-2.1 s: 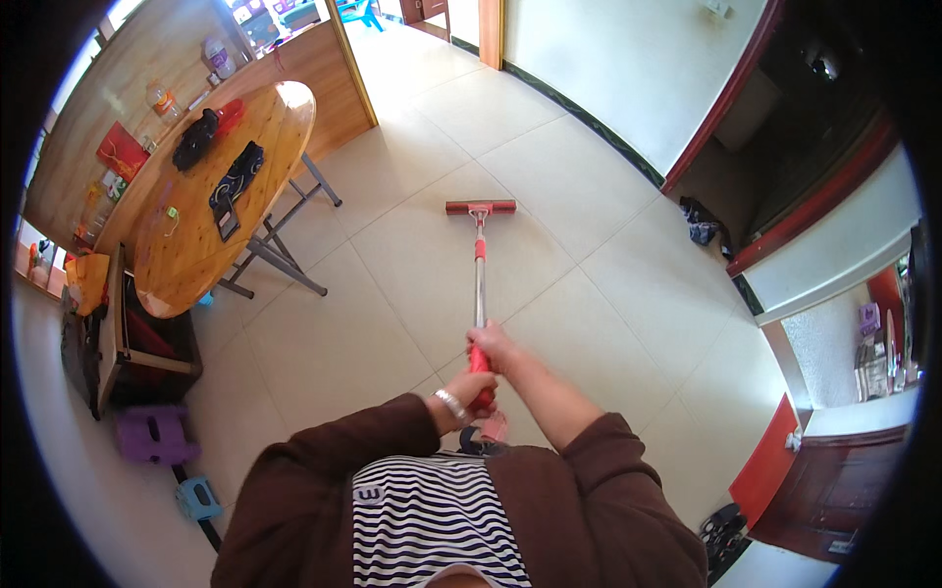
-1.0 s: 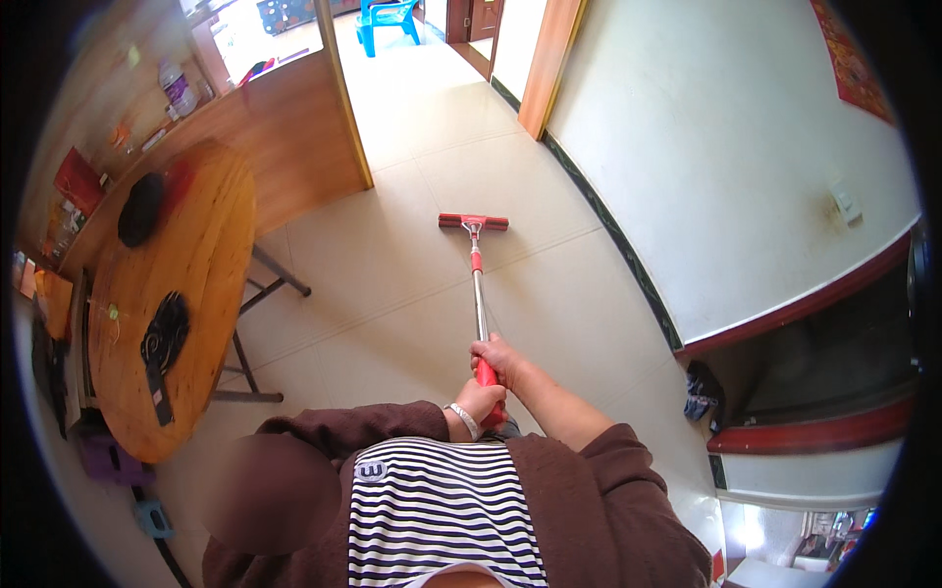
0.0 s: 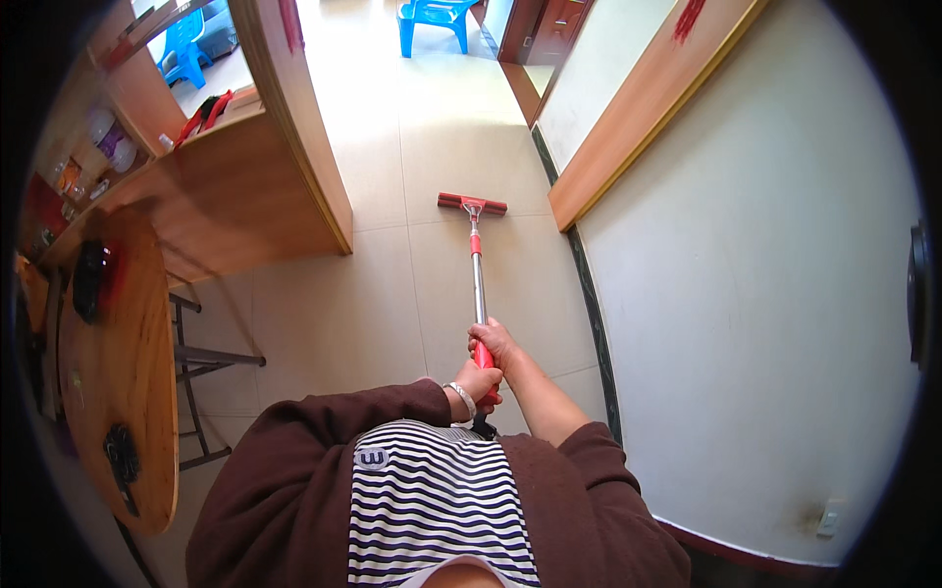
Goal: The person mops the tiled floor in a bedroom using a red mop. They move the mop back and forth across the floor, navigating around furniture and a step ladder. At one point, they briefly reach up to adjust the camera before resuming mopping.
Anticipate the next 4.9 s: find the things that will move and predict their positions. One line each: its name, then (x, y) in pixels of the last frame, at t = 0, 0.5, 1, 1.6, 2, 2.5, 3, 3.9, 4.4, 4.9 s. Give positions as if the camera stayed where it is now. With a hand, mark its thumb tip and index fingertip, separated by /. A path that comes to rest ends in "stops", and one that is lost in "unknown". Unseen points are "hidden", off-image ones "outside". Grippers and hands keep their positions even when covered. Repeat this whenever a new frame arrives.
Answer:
red sponge mop with metal handle: (478, 279) (478, 160) (472, 108) (460, 61) (472, 52) (467, 46) (473, 36) (548, 46) (511, 28) (524, 32)
left hand: (499, 378)/(495, 372) (490, 221)/(488, 221) (472, 146)/(470, 147) (447, 77)/(445, 78) (450, 62)/(448, 64) (429, 34)/(433, 36) (428, 15)/(435, 19) (520, 36)/(521, 39) (475, 6)/(479, 13) (490, 13)/(494, 20)
right hand: (468, 330)/(476, 325) (465, 204)/(472, 202) (456, 142)/(461, 142) (441, 84)/(441, 87) (449, 71)/(449, 71) (435, 59)/(434, 60) (441, 41)/(441, 42) (536, 56)/(535, 55) (494, 37)/(492, 36) (510, 42)/(510, 42)

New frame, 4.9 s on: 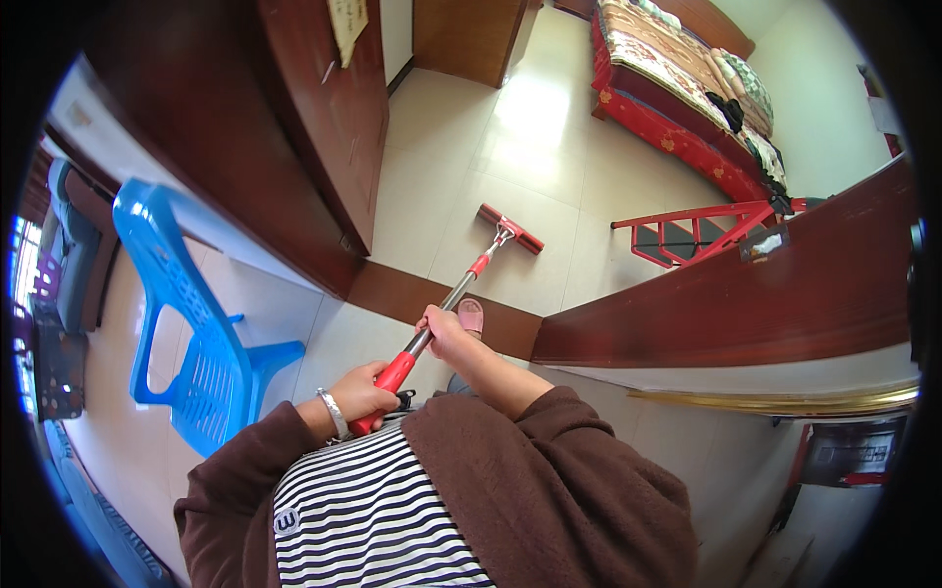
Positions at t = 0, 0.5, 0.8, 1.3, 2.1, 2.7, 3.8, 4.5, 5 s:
red sponge mop with metal handle: (458, 291) (542, 162) (543, 156) (481, 170) (549, 105) (544, 139) (570, 93) (568, 76) (574, 58)
left hand: (397, 405)/(400, 375) (530, 208)/(522, 202) (530, 200)/(523, 198) (438, 218)/(436, 217) (550, 135)/(543, 134) (514, 163)/(505, 169) (564, 101)/(557, 103) (570, 86)/(564, 87) (578, 72)/(573, 74)
right hand: (426, 311)/(425, 313) (520, 182)/(520, 185) (515, 180)/(516, 184) (436, 202)/(440, 205) (528, 127)/(529, 129) (503, 167)/(504, 170) (539, 115)/(539, 116) (541, 98)/(541, 99) (561, 72)/(563, 74)

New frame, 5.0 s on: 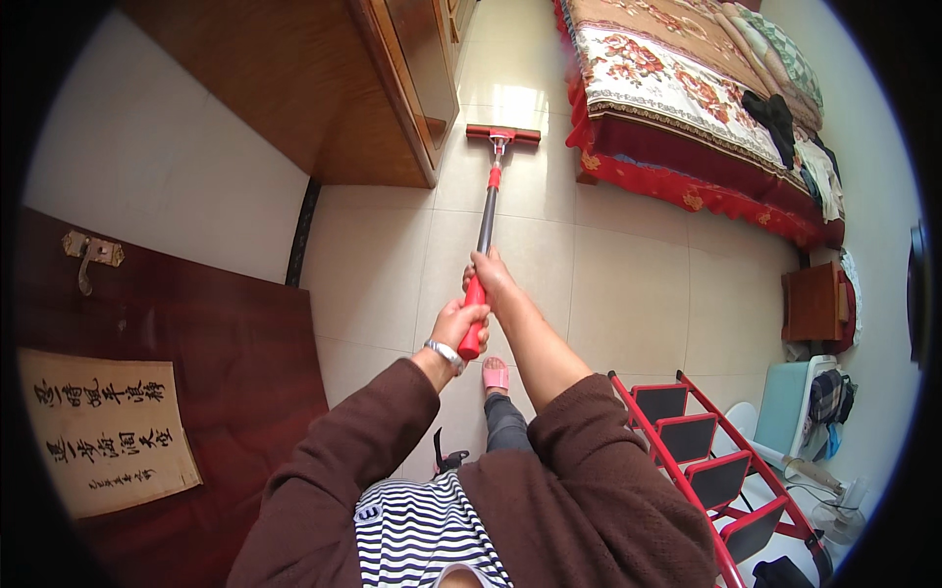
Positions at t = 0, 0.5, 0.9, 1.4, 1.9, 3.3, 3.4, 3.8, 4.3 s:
red sponge mop with metal handle: (487, 220) (438, 382) (448, 293) (486, 204) (451, 370) (473, 278) (474, 271) (521, 157) (521, 149)
left hand: (485, 306)/(477, 307) (443, 511)/(437, 492) (447, 426)/(440, 405) (493, 299)/(492, 292) (411, 506)/(410, 482) (428, 420)/(426, 395) (425, 418)/(424, 394) (505, 251)/(498, 238) (508, 227)/(503, 222)
right hand: (471, 253)/(477, 253) (424, 418)/(433, 413) (432, 340)/(439, 337) (478, 237)/(479, 244) (411, 410)/(412, 423) (427, 338)/(426, 346) (426, 336)/(426, 344) (493, 204)/(492, 212) (494, 199)/(500, 197)

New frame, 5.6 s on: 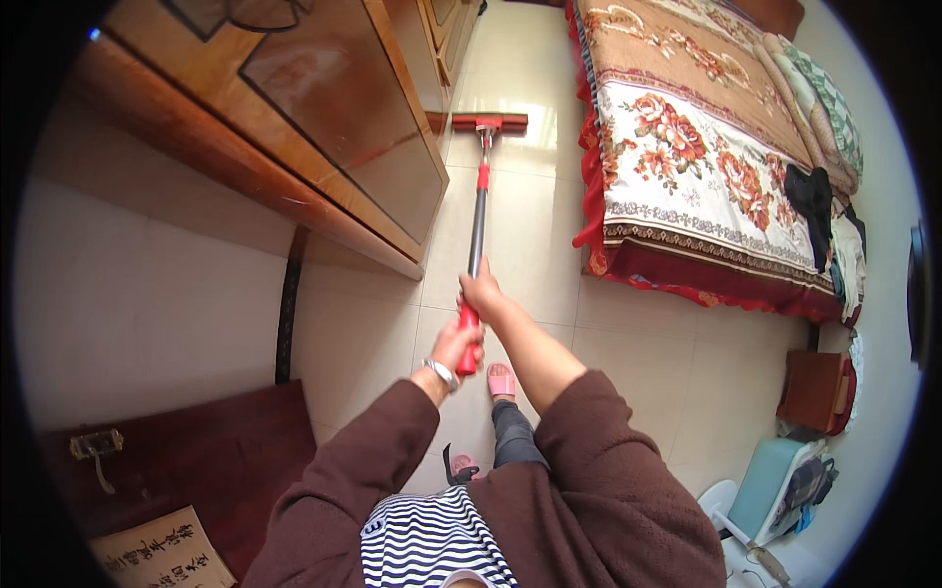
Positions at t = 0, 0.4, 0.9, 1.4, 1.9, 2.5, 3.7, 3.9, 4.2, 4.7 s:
red sponge mop with metal handle: (478, 223) (462, 343) (480, 180) (509, 165) (495, 307) (559, 162) (513, 203) (534, 126) (550, 103) (506, 229)
left hand: (482, 324)/(477, 320) (465, 475)/(459, 463) (485, 291)/(480, 277) (525, 272)/(514, 261) (445, 475)/(443, 446) (547, 256)/(538, 245) (482, 333)/(474, 301) (524, 191)/(518, 176) (550, 152)/(542, 141) (458, 377)/(447, 327)
right hand: (461, 275)/(477, 259) (443, 405)/(470, 377) (461, 239)/(478, 224) (500, 219)/(506, 221) (452, 356)/(455, 363) (532, 188)/(537, 204) (461, 287)/(459, 301) (510, 167)/(496, 185) (552, 144)/(528, 155) (466, 289)/(460, 299)

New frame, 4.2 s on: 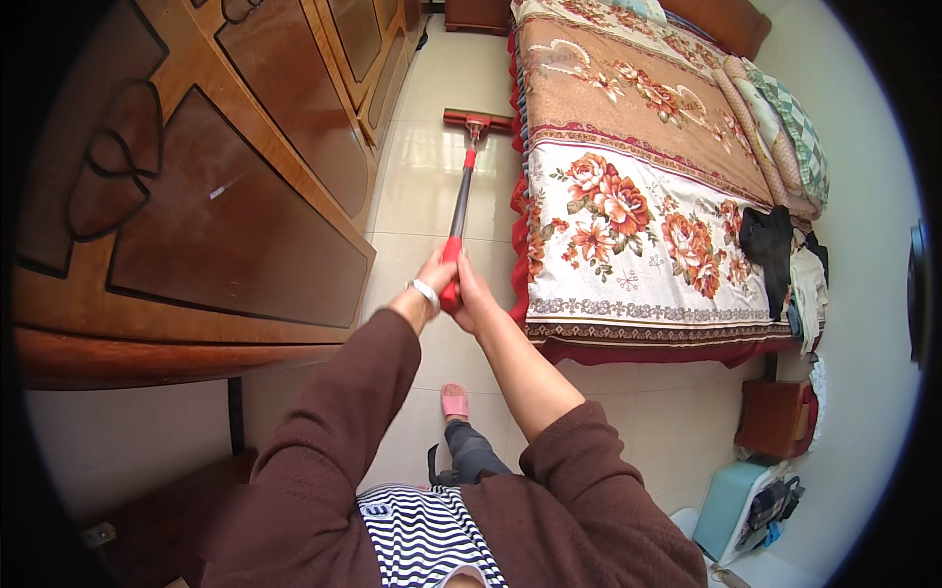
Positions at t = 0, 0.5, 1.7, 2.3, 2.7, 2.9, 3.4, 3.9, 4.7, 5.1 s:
red sponge mop with metal handle: (462, 198) (405, 374) (473, 144) (381, 265) (405, 132) (422, 82) (424, 122) (413, 123) (468, 52) (451, 107)
left hand: (460, 262)/(454, 242) (369, 521)/(358, 470) (459, 226)/(450, 225) (356, 428)/(359, 405) (393, 205)/(390, 204) (421, 124)/(419, 125) (418, 197)/(413, 196) (384, 205)/(386, 205) (476, 85)/(473, 88) (421, 164)/(416, 169)
right hand: (462, 253)/(438, 261) (376, 422)/(373, 429) (443, 198)/(454, 192) (349, 344)/(358, 345) (380, 185)/(387, 189) (405, 124)/(413, 128) (398, 189)/(399, 196) (370, 198)/(368, 204) (460, 88)/(467, 93) (421, 164)/(424, 170)

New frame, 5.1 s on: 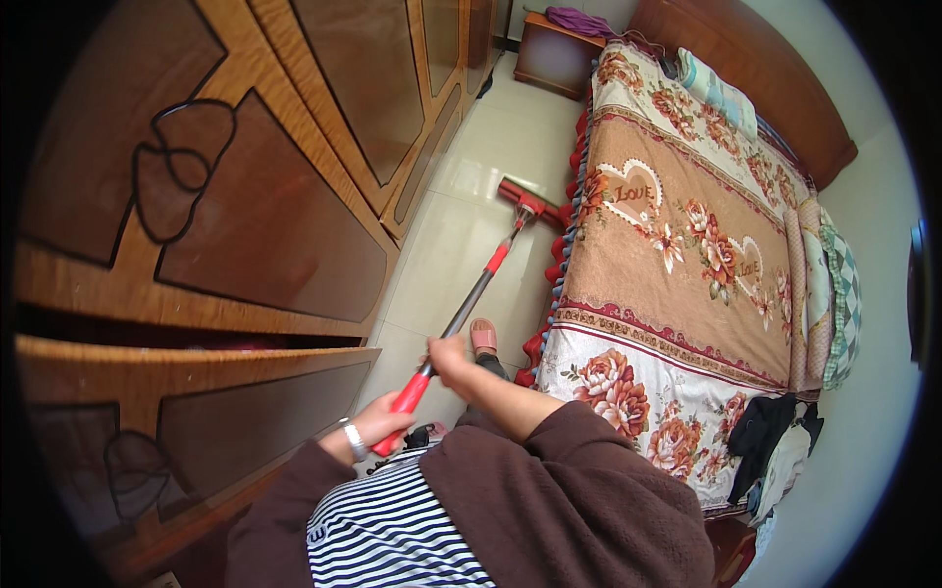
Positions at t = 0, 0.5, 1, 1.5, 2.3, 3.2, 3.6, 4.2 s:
red sponge mop with metal handle: (475, 294) (480, 244) (550, 121) (547, 161) (516, 175) (517, 121) (483, 205) (500, 165)
left hand: (416, 418)/(413, 406) (411, 363)/(411, 348) (548, 174)/(541, 168) (528, 230)/(525, 218) (475, 258)/(470, 243) (509, 172)/(505, 171) (463, 307)/(460, 292) (471, 256)/(466, 237)
right hand: (431, 339)/(433, 345) (427, 303)/(428, 309) (535, 151)/(541, 157) (524, 202)/(528, 208) (479, 220)/(483, 226) (492, 160)/(500, 162) (444, 266)/(455, 265) (457, 224)/(457, 231)

